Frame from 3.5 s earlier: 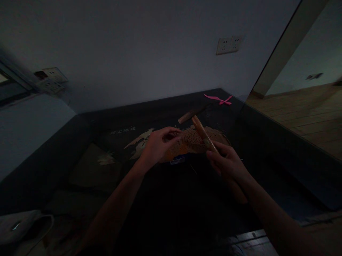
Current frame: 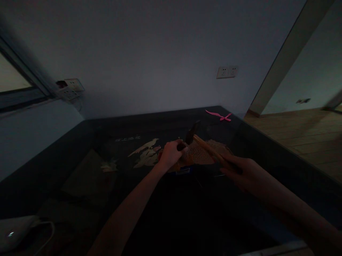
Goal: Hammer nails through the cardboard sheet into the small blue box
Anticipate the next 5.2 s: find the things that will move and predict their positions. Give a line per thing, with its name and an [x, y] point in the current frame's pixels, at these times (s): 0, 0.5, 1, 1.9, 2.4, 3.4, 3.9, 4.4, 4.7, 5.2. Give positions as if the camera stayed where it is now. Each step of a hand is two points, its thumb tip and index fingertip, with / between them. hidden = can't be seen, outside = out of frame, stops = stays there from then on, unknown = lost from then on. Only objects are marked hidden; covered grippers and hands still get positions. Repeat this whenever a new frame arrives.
wooden-handled hammer: [220, 157] [218, 157] [215, 160] [229, 160] [230, 160] [229, 159] [229, 161] [227, 162] [230, 157] [222, 154]
left hand: [186, 148]/[186, 147] [186, 149]/[186, 147] [186, 149]/[186, 145] [203, 186]/[208, 186] [200, 183]/[201, 184] [188, 143]/[188, 142] [189, 145]/[188, 145] stops
right hand: [221, 169]/[213, 165] [219, 169]/[212, 165] [217, 171]/[212, 171] [224, 162]/[219, 155] [224, 163]/[219, 155] [222, 162]/[217, 156] [222, 163]/[218, 157] [220, 164]/[215, 157] [224, 164]/[217, 152] [224, 165]/[212, 155]

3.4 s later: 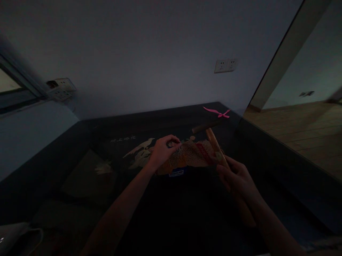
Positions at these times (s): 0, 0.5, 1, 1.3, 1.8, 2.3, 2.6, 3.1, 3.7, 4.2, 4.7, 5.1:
wooden-handled hammer: [223, 161] [223, 163] [221, 164] [223, 159] [214, 157] [216, 151] [216, 153] [214, 153] [213, 163] [216, 158] [220, 156] [220, 168]
right hand: [215, 165]/[212, 157] [215, 165]/[212, 158] [212, 167]/[209, 159] [215, 168]/[210, 153] [215, 169]/[204, 157] [214, 165]/[204, 155] [215, 167]/[204, 157] [214, 167]/[204, 157] [214, 172]/[205, 167] [216, 172]/[205, 164] [216, 171]/[206, 157] [213, 171]/[208, 161]

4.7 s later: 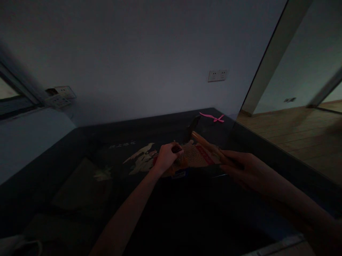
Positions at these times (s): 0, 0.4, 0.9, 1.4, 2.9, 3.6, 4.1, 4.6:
wooden-handled hammer: [220, 154] [221, 166] [224, 166] [223, 167] [268, 200] [237, 185] [222, 163] [218, 159]
printed cardboard sheet: [189, 156] [189, 156] [189, 156] [189, 156] [214, 138] [221, 132] [216, 134] [216, 134]
small blue box: [178, 174] [178, 174] [178, 174] [178, 174] [201, 153] [209, 146] [207, 148] [207, 148]
left hand: [182, 152]/[182, 150] [182, 151]/[182, 147] [171, 145]/[171, 146] [171, 176]/[167, 151] [197, 153]/[192, 139] [206, 145]/[198, 127] [194, 166]/[196, 160] [192, 170]/[195, 161]
right hand: [218, 167]/[208, 156] [214, 169]/[209, 161] [218, 170]/[212, 162] [216, 171]/[209, 163] [268, 207]/[260, 193] [233, 184]/[227, 179] [216, 166]/[213, 162] [215, 162]/[214, 159]

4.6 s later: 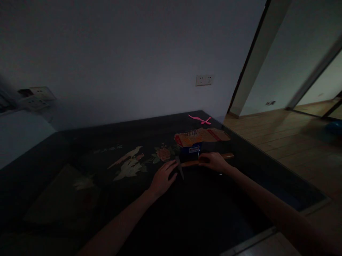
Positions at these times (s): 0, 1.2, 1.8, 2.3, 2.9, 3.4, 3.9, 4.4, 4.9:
left hand: [176, 173]/[179, 164] [177, 175]/[179, 163] [176, 217]/[176, 221] [182, 236]/[186, 229] [183, 238]/[184, 229] [183, 232]/[182, 232] [181, 231]/[181, 231] stops
right hand: [199, 164]/[199, 161] [198, 163]/[197, 160] [173, 195]/[163, 197] [164, 234]/[152, 235] [161, 239]/[151, 236] [160, 232]/[152, 230] [160, 230]/[152, 230] [160, 231]/[151, 230] [160, 228]/[151, 228]

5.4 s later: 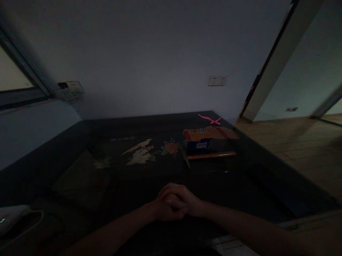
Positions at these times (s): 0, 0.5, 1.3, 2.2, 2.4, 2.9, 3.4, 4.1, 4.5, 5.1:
left hand: [184, 212]/[182, 214] [183, 213]/[181, 214] [183, 213]/[180, 215] [184, 213]/[181, 214] [184, 213]/[180, 216] [184, 214]/[180, 216] [184, 214]/[178, 216] [186, 206]/[176, 212] stops
right hand: [166, 202]/[158, 201] [166, 202]/[158, 202] [166, 203]/[159, 203] [166, 204]/[158, 203] [166, 204]/[159, 203] [166, 203]/[159, 203] [166, 204]/[158, 203] [167, 201]/[159, 189] stops

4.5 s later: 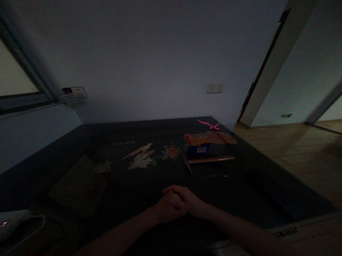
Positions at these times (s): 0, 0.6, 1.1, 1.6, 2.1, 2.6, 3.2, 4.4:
left hand: [190, 208]/[179, 215] [189, 209]/[180, 215] [187, 212]/[176, 218] [189, 222]/[184, 219] unknown
right hand: [171, 204]/[163, 193] [171, 205]/[163, 193] [171, 208]/[164, 194] [169, 209]/[163, 195] [167, 212]/[162, 202] [168, 216]/[163, 203] [169, 213]/[162, 203] [170, 212]/[163, 203]

